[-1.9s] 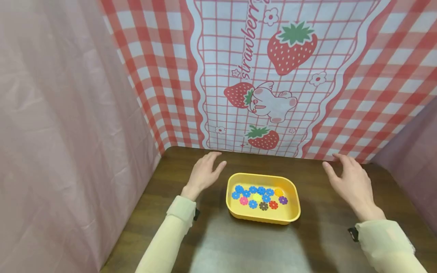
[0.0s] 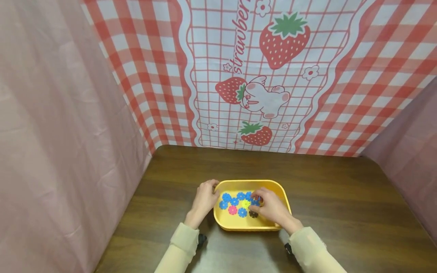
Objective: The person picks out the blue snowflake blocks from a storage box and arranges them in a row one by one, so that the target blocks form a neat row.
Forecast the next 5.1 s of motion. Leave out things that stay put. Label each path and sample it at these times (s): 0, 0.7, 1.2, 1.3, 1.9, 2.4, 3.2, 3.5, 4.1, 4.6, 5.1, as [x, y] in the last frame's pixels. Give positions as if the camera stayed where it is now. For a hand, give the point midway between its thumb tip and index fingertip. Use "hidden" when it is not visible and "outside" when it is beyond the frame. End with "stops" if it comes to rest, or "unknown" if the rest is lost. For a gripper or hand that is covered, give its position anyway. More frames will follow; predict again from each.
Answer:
yellow storage box: [252, 205] [250, 210] [247, 210] [248, 210] [245, 210] [242, 208] [238, 206] stops
blue snowflake block: [242, 212] [242, 212] [235, 214] [236, 215] [240, 209] [262, 200] [286, 208] [283, 215] [281, 220] stops
left hand: [223, 186] [220, 190] [218, 191] [218, 191] [215, 191] [212, 191] [208, 191] stops
right hand: [253, 202] [242, 215] [239, 217] [239, 217] [242, 212] [262, 203] [286, 209] [283, 217] [282, 221] [281, 218] [287, 206]

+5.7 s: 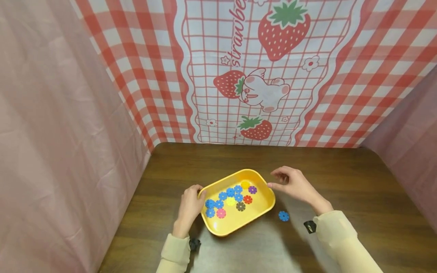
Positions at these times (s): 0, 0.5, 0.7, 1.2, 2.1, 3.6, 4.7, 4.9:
blue snowflake block: [238, 197] [238, 197] [238, 197] [238, 197] [238, 196] [242, 192] [268, 181] [277, 183]
right hand: [273, 181] [253, 182] [247, 185] [242, 192] [239, 197] [244, 194] [270, 181] [278, 184]

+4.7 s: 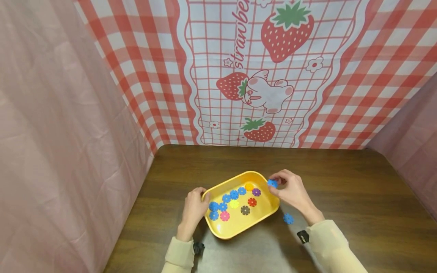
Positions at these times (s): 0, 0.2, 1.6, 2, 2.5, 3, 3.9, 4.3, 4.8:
blue snowflake block: [272, 184] [282, 185] [299, 217] stops
right hand: [273, 183] [282, 186] [299, 216] [298, 218] [297, 216] [297, 203] [273, 182] [260, 181] [250, 185]

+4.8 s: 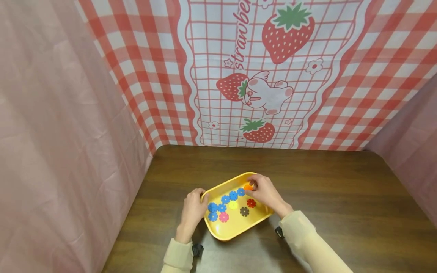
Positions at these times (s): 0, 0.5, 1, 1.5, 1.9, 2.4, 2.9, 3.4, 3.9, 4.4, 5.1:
blue snowflake block: [241, 192] [241, 192] [241, 191] [241, 192] [241, 193] [243, 193] [245, 188] [252, 182] [263, 183] [277, 185] [294, 198]
right hand: [250, 186] [246, 189] [244, 190] [243, 192] [244, 193] [246, 192] [248, 188] [254, 182] [266, 183] [279, 185] [295, 198]

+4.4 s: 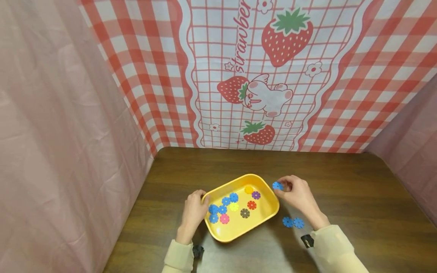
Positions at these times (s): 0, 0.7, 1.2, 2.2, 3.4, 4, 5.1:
blue snowflake block: [277, 186] [294, 199] [301, 207] [308, 219] [309, 223] stops
right hand: [279, 187] [295, 199] [302, 206] [310, 218] [310, 222] [311, 213] [289, 188]

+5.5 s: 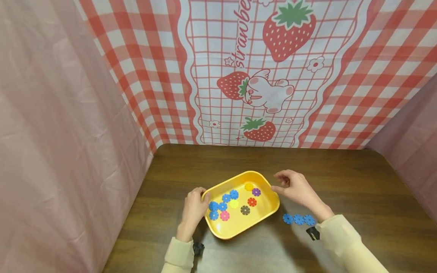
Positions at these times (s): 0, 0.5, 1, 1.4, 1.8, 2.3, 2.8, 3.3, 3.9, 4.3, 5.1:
right hand: [277, 182] [261, 183] [250, 185] [244, 187] [241, 189] [238, 192] [237, 194] [237, 194] [237, 194] [237, 194] [241, 190]

